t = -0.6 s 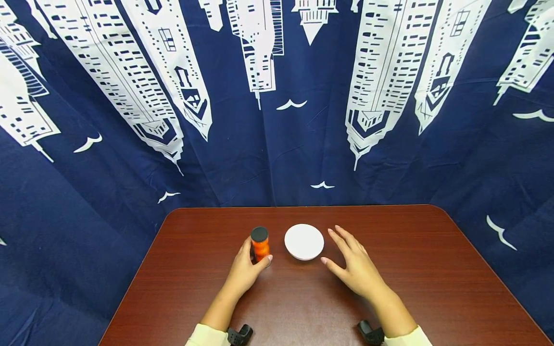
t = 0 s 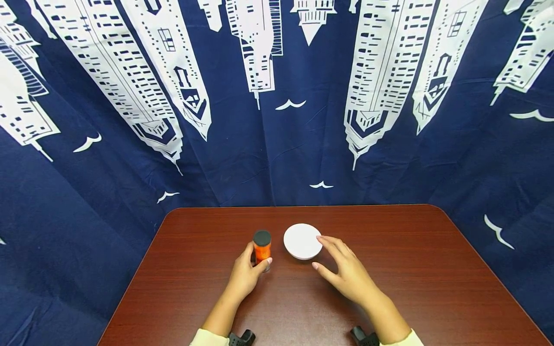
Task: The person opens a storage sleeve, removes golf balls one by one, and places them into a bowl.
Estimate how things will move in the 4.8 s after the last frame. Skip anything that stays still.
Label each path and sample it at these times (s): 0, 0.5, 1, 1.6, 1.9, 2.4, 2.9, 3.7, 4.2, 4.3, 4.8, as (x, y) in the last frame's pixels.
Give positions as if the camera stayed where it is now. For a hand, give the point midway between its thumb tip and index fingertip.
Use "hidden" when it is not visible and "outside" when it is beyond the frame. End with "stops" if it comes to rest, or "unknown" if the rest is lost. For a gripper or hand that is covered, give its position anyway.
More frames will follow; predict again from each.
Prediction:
clear plastic storage sleeve: (262, 252) (273, 258) (277, 265) (281, 270) (282, 270) (283, 273) (286, 274) (286, 272) (287, 273) (287, 272) (285, 269)
black sleeve cap: (262, 237) (277, 247) (287, 254) (295, 263) (297, 265) (300, 270) (303, 269) (303, 269) (306, 267) (306, 267) (308, 261)
orange golf ball: (262, 249) (274, 256) (280, 262) (287, 266) (289, 268) (290, 271) (293, 271) (294, 271) (295, 271) (294, 272) (294, 266)
orange golf ball: (262, 256) (271, 262) (274, 268) (278, 271) stops
orange golf ball: (261, 261) (269, 267) (269, 273) (271, 276) stops
left hand: (273, 250) (283, 257) (288, 263) (291, 270) (292, 272) (293, 274) (295, 276) (295, 275) (295, 276) (295, 275) (294, 271)
right hand: (321, 252) (316, 253) (304, 258) (299, 265) (299, 266) (302, 271) (305, 271) (306, 271) (308, 270) (308, 269) (311, 262)

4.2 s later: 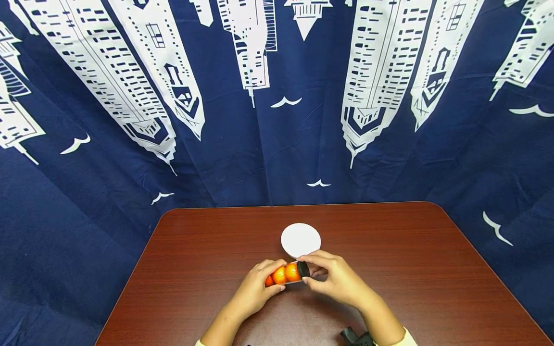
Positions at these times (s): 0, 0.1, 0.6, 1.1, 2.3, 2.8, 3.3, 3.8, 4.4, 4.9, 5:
clear plastic storage sleeve: (285, 274) (284, 274) (282, 270) (277, 265) (272, 260) (272, 260) (272, 260) (273, 260) (274, 257) (280, 259) (280, 260)
black sleeve cap: (303, 269) (303, 269) (306, 262) (318, 252) (335, 259) stops
orange golf ball: (293, 272) (292, 273) (291, 267) (285, 259) (278, 253) (278, 254) (278, 254) (279, 254) (282, 251) (289, 257) (290, 259)
orange golf ball: (280, 276) (279, 276) (278, 272) (273, 267) (269, 263) (269, 262) (269, 263) (269, 263) (271, 259) stops
orange golf ball: (270, 280) (269, 279) (269, 278) (265, 273) (262, 270) (261, 271) (261, 271) (261, 271) (261, 266) stops
left hand: (293, 277) (293, 277) (291, 272) (285, 265) stops
right hand: (306, 271) (306, 270) (309, 263) (320, 253) (338, 259) (338, 260) (337, 253) (333, 247) (322, 247) (310, 256) (309, 257)

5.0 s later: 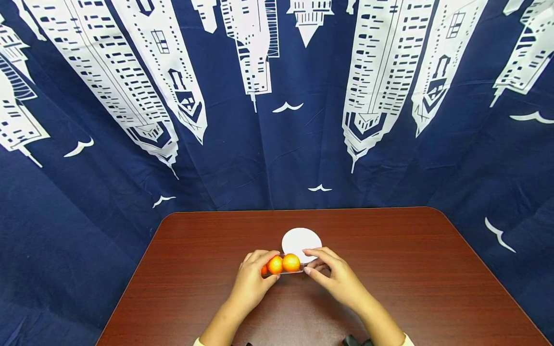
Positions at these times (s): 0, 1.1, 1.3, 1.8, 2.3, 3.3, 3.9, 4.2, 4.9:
clear plastic storage sleeve: (280, 264) (280, 264) (280, 264) (280, 264) (280, 264) (278, 262) (271, 254) stops
orange golf ball: (291, 263) (291, 265) (292, 265) (300, 266) (301, 266) (304, 259) (308, 247) (303, 246) (297, 247)
orange golf ball: (275, 264) (275, 264) (276, 264) (283, 264) (283, 264) (275, 263) (267, 256) stops
left hand: (286, 265) (283, 264) (283, 264) (283, 264) (284, 264) (284, 263) (276, 256) stops
right hand: (310, 262) (308, 264) (308, 265) (308, 266) (308, 267) (311, 261) (315, 249) (310, 247) (303, 248)

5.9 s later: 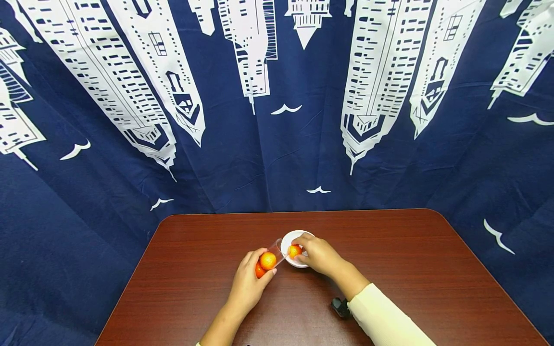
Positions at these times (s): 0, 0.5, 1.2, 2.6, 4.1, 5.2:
orange golf ball: (267, 260) (267, 260) (269, 259) (270, 257) (271, 259) (295, 260)
orange golf ball: (261, 270) (259, 269) (260, 268) (257, 256) (258, 255) (275, 258)
right hand: (301, 251) (299, 249) (307, 242) (301, 254) (301, 260) (303, 260)

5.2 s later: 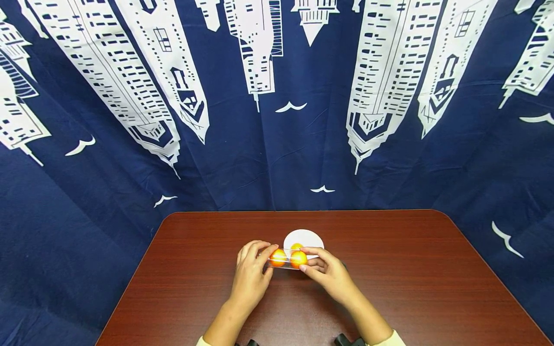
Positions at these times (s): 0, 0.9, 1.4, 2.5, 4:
orange golf ball: (299, 259) (307, 253) (312, 246) (310, 247) (312, 251)
orange golf ball: (278, 258) (257, 254) (259, 259) (260, 261) (260, 263)
right hand: (307, 260) (314, 253) (318, 246) stops

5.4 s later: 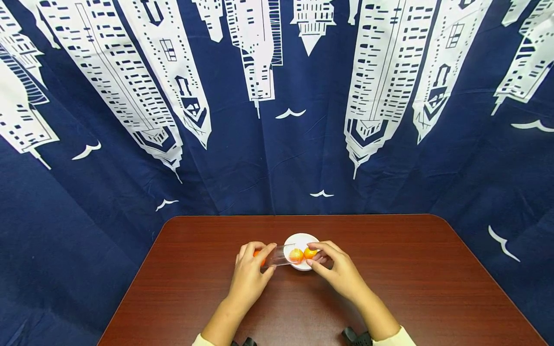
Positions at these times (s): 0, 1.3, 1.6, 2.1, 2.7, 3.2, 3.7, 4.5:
orange golf ball: (260, 258) (261, 254) (262, 254) (281, 259) (299, 262) (299, 261) (301, 255) (307, 254)

